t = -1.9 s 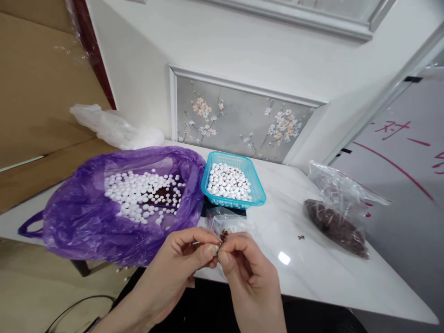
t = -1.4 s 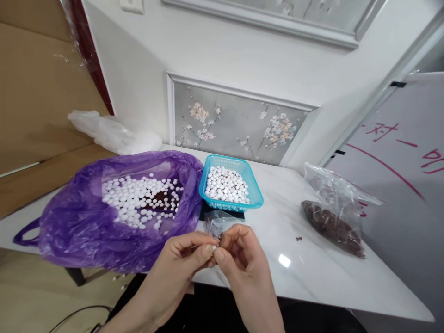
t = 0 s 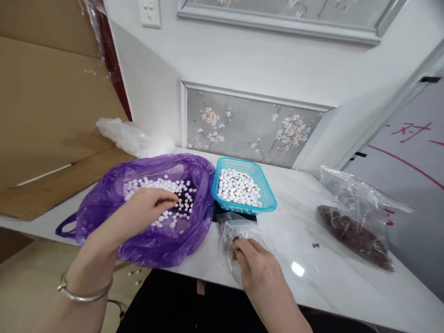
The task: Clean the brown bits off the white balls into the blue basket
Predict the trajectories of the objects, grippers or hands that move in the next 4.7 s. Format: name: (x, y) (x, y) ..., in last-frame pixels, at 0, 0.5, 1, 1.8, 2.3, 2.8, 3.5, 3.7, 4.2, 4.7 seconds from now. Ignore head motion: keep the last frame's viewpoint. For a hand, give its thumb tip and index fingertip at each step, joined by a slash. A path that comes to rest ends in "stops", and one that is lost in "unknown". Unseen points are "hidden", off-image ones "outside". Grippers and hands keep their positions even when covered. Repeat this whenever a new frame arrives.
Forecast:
white ball: hidden hidden hidden (230, 247) (229, 251) (229, 256) (222, 240) (206, 220) (231, 168) hidden
left hand: (169, 203)/(174, 205) (169, 222)/(176, 224) (181, 219)/(188, 227) (226, 241)/(227, 243) (224, 248)/(224, 249) (223, 254)/(225, 255) (218, 239)/(218, 234) (207, 227)/(203, 217) (230, 172)/(228, 160) (177, 174)/(184, 171)
right hand: (236, 249)/(226, 254) (240, 249)/(232, 254) (239, 252)/(232, 253) (232, 257)/(231, 259) (230, 257)/(229, 262) (228, 256)/(229, 264) (265, 241)/(263, 250) (276, 248)/(269, 250) (259, 261)/(241, 252) (246, 253)/(234, 254)

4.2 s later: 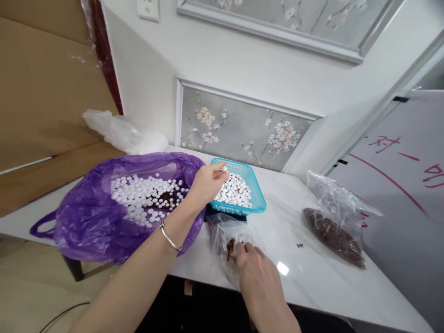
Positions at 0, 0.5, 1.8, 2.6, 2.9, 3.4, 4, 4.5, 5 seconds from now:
white ball: hidden hidden hidden (211, 254) (210, 254) (209, 256) (208, 260) (202, 246) (195, 239)
left hand: (223, 173)/(221, 162) (170, 173)/(178, 171) (152, 216)/(159, 219) (207, 251)/(208, 250) (207, 252)/(206, 255) (206, 257)/(202, 259) (204, 263)/(200, 263) (196, 247)/(197, 242) (192, 242)/(188, 235)
right hand: (248, 261)/(230, 253) (236, 253)/(224, 255) (226, 258)/(220, 261) (215, 263)/(214, 270) (216, 261)/(214, 267) (214, 261)/(212, 268) (216, 259)/(209, 270) (252, 246)/(247, 246) (241, 255)/(221, 249)

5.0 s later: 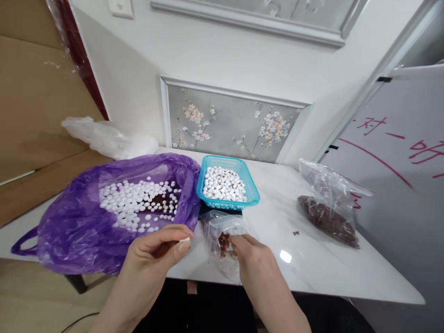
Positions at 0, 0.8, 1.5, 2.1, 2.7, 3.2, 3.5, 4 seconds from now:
white ball: hidden hidden (185, 220) (201, 246) (206, 246) (206, 249) (206, 251) (207, 253)
left hand: (183, 243)/(179, 237) (167, 203)/(175, 202) (175, 217)/(180, 217) (196, 249)/(198, 244) (201, 251)/(201, 245) (203, 256)/(201, 248) (203, 257)/(203, 252) (204, 259)/(206, 254)
right hand: (236, 250)/(217, 246) (223, 247)/(212, 253) (225, 243)/(218, 247) (213, 258)/(213, 262) (211, 253)/(210, 259) (209, 253)/(208, 263) (208, 251)/(209, 264) (207, 254)/(212, 250)

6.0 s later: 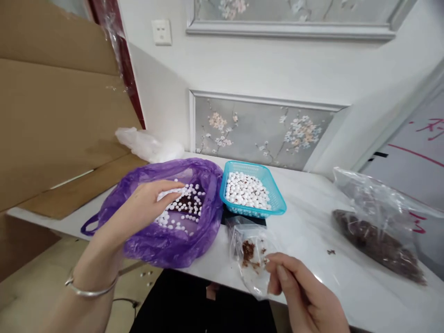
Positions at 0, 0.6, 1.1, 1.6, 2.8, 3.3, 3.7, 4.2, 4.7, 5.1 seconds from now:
small clear plastic bag: (253, 255) (257, 247) (300, 253) (307, 253) (308, 242) (317, 239) (322, 238) (315, 229) (327, 222) (327, 222)
pile of brown bits: (248, 252) (249, 242) (300, 243) (303, 244) hidden hidden (302, 236) (333, 238) (324, 237) (313, 236)
left hand: (178, 192)/(182, 188) (235, 256)/(242, 245) (276, 250)/(276, 237) (278, 255)/(281, 247) (283, 256)/(284, 261) (279, 237)/(285, 248) (301, 239)/(298, 232) (305, 225)/(320, 232) (303, 233)/(317, 233) (301, 226)/(309, 221)

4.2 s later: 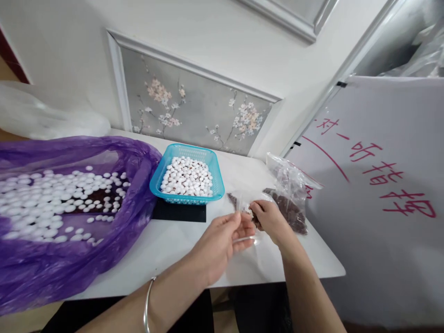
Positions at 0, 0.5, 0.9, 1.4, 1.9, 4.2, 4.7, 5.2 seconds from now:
small clear plastic bag: (246, 213) (256, 207) stops
pile of brown bits: (257, 220) (247, 225) (236, 230) (220, 228) (213, 222) (241, 247) hidden hidden
left hand: (235, 214)/(246, 218) (236, 219)/(246, 218) (234, 214)/(240, 209) (218, 210)/(225, 202) (206, 204)/(216, 194) (235, 219)/(245, 216) unknown
right hand: (239, 206)/(240, 202) (244, 209)/(239, 218) (240, 219)/(231, 218) (231, 218)/(222, 226) (242, 216)/(237, 210) unknown

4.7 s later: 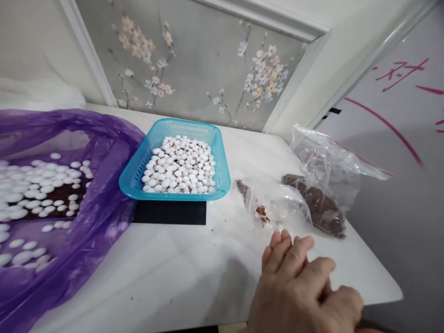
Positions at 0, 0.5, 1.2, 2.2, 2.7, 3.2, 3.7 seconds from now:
small clear plastic bag: (273, 205) (273, 205) (273, 205) (273, 205) (273, 205) (281, 208) (286, 214)

